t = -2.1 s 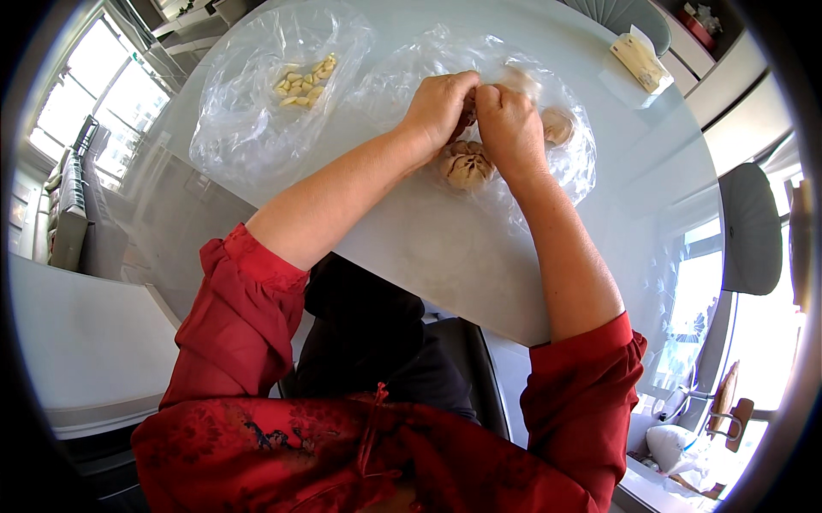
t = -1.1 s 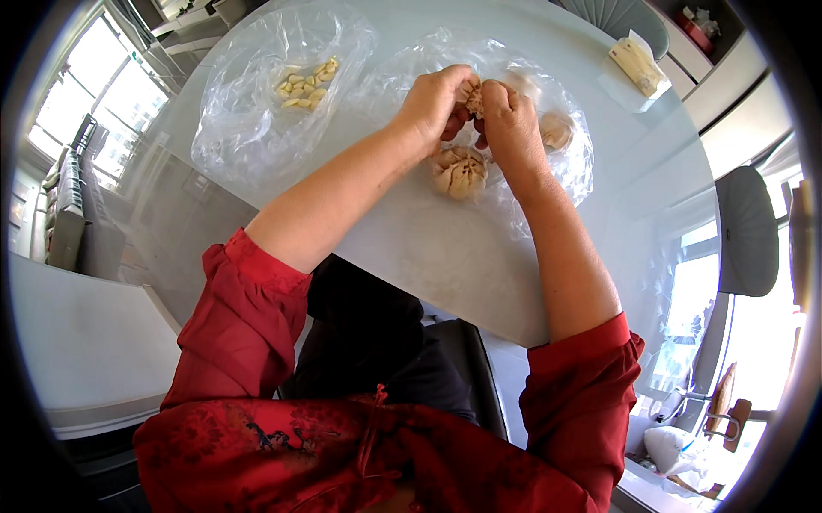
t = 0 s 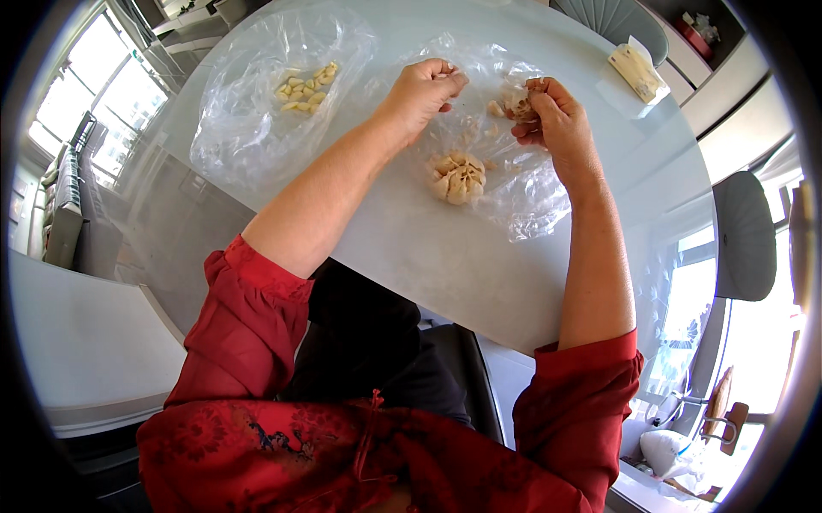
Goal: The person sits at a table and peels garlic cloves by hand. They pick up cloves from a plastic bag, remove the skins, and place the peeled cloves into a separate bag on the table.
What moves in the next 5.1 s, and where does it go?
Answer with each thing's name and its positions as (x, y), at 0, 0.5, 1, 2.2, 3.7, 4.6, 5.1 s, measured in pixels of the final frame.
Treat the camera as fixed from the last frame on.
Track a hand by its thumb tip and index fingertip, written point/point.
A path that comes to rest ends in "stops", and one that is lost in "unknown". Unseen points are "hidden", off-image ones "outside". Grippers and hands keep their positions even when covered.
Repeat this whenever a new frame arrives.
partial garlic bulb: (523, 112) (514, 134) (505, 157) stops
left hand: (468, 73)/(466, 83) (479, 79)/(470, 87) (474, 74)/(469, 74) (448, 92)/(454, 85) (450, 84)/(449, 85) (460, 92)/(460, 94) (461, 98)/(460, 99)
right hand: (536, 91)/(518, 94) (512, 115)/(514, 119) (509, 106)/(502, 97) (522, 94)/(514, 101) (510, 103)/(511, 106) (486, 130)/(492, 130) (492, 138)/(493, 135)

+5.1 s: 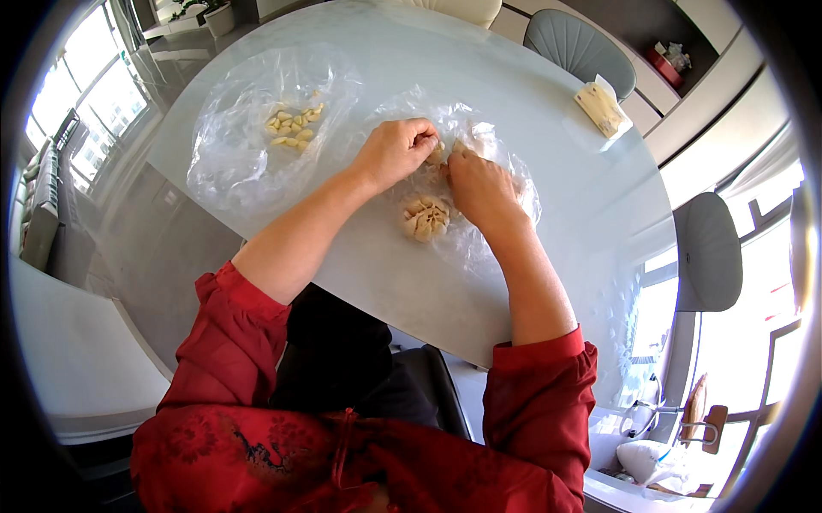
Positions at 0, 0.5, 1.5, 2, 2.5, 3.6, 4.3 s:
single garlic clove: hidden (447, 144) (437, 130) (447, 145) (466, 139) (456, 149) (454, 136)
left hand: (433, 141)/(432, 142) (440, 142)/(440, 140) (440, 132)/(432, 129) (443, 146)/(443, 139) (460, 148)/(459, 142) (447, 150)/(447, 145) (451, 134)/(453, 141)
right hand: (459, 177)/(460, 174) (457, 153)/(461, 152) (453, 173)/(452, 174) (460, 153)/(462, 158) (468, 144)/(459, 161) (466, 148)/(456, 167) (465, 139)/(454, 156)

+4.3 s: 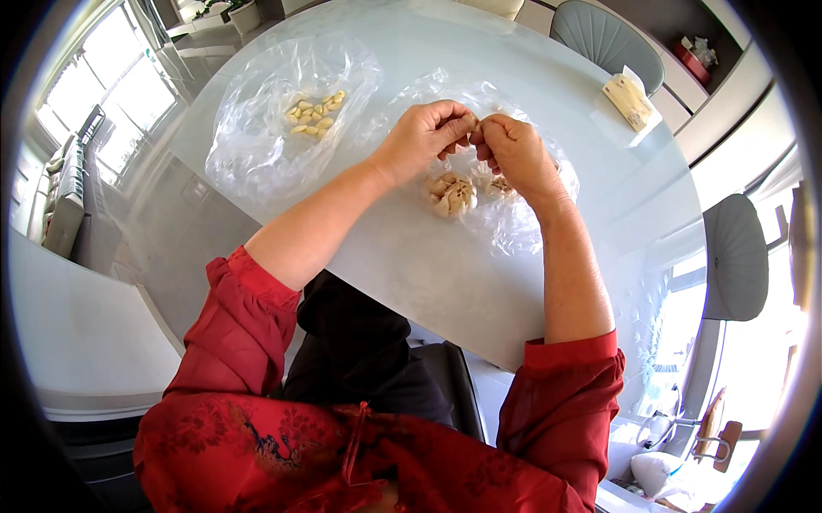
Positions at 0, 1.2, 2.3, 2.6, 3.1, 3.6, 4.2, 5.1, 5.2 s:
left hand: (472, 121)/(475, 129) (467, 126)/(472, 123) (472, 126)/(477, 130) (471, 126)/(477, 129) (463, 118)/(475, 119) (465, 117)/(475, 117) (461, 109)/(473, 114) (461, 106)/(471, 105) (463, 111)/(473, 112)
right hand: (487, 126)/(476, 144) (479, 132)/(476, 136) (484, 131)/(476, 140) (487, 132)/(477, 141) (484, 123)/(473, 134) (475, 121)/(473, 133) (487, 123)/(477, 129) (474, 112)/(464, 134) (475, 115)/(467, 134)

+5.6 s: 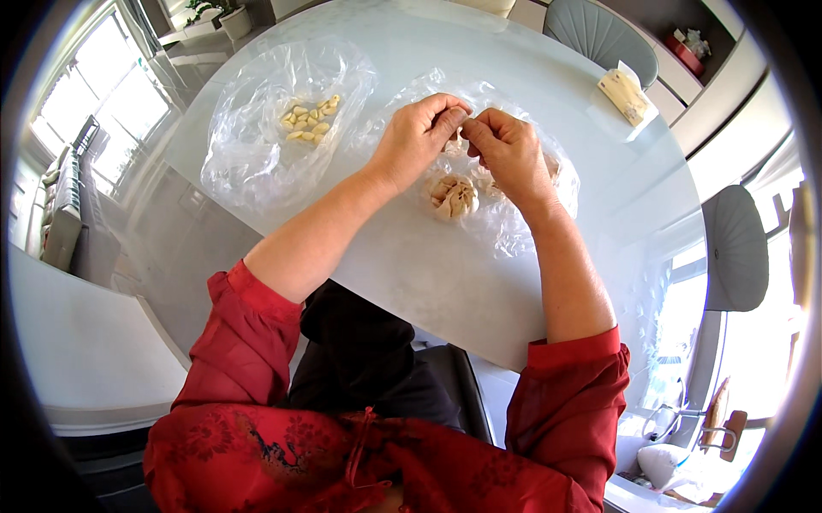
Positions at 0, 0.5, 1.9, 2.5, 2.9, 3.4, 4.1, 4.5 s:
left hand: (461, 111)/(466, 116) (457, 101)/(473, 113) (457, 131)/(468, 119) (460, 132)/(458, 125) stops

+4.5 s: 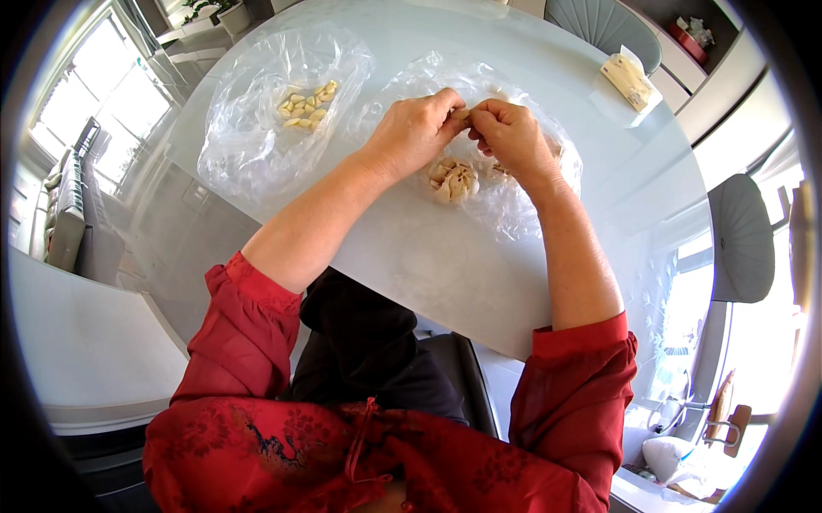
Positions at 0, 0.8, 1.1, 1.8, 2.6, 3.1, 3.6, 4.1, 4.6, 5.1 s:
single garlic clove: (461, 114) (458, 98) (460, 102) (460, 102) (464, 104) (447, 87) (462, 103) stops
left hand: (464, 116)/(455, 111) (463, 102)/(460, 100) (461, 107)/(459, 98) (460, 107)/(455, 102) (463, 97)/(468, 105) (452, 86)/(459, 89) (454, 107)/(465, 95) (456, 111)/(462, 104) (462, 115)/(466, 108) (464, 115)/(467, 104)

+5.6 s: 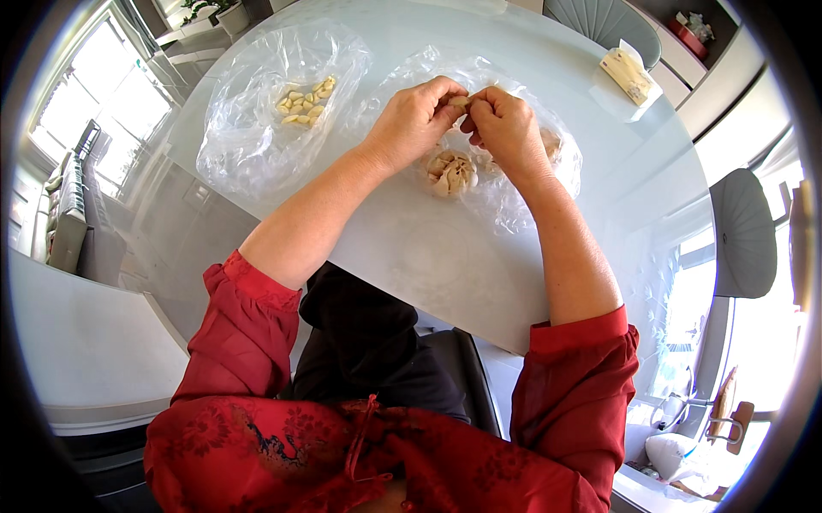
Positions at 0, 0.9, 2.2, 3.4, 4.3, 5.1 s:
single garlic clove: (459, 101) (460, 98) (464, 103) (459, 93) (434, 70) (447, 93)
left hand: (462, 106)/(461, 96) (459, 94)/(463, 92) (450, 107)/(463, 96) (454, 88)/(462, 95) (436, 64)/(443, 74) (451, 84)/(452, 91)
right hand: (477, 102)/(466, 112) (477, 99)/(465, 110) (473, 104)/(467, 119) (473, 95)/(461, 107) (462, 106)/(461, 109) (461, 109)/(456, 111)

